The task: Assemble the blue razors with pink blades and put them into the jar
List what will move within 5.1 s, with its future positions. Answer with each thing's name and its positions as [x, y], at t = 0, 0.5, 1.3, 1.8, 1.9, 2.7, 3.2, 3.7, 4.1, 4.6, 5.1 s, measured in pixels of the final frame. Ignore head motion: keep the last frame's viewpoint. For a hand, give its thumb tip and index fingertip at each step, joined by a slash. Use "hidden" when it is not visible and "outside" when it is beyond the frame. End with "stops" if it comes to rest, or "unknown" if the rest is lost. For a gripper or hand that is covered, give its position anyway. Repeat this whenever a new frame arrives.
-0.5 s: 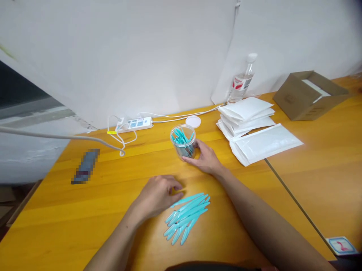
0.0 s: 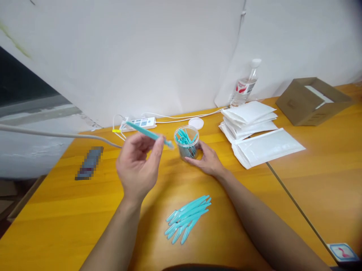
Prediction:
turquoise razor: [189, 210] [189, 210] [153, 127] hidden hidden hidden hidden hidden hidden hidden hidden
turquoise razor: [185, 208] [185, 208] [185, 208] [179, 194] [180, 194] hidden hidden hidden hidden hidden hidden
turquoise razor: hidden hidden [185, 213] [185, 213] [185, 213] [185, 213] [185, 213] [181, 170] hidden hidden hidden
turquoise razor: [187, 221] [187, 221] [187, 221] [187, 221] [187, 221] [187, 221] [187, 221] [187, 221] [187, 221] [188, 213] [174, 124]
left hand: [164, 145]/[158, 137] [183, 178]/[182, 179] [164, 137]/[160, 136] [179, 193]/[181, 193] [175, 198]/[178, 198] [182, 131]/[177, 114] [188, 175]/[186, 166] [181, 175]/[179, 167] [176, 135]/[175, 119] [183, 216]/[183, 220] [175, 130]/[171, 125]

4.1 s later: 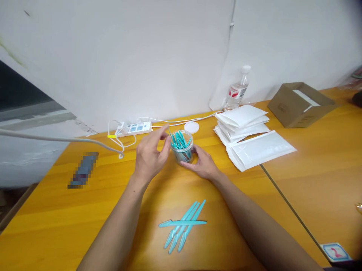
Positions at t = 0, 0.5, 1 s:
turquoise razor: [183, 223] [184, 218] [167, 129]
left hand: [171, 139]/[169, 124] [180, 221]/[180, 225] [169, 135]/[165, 131]

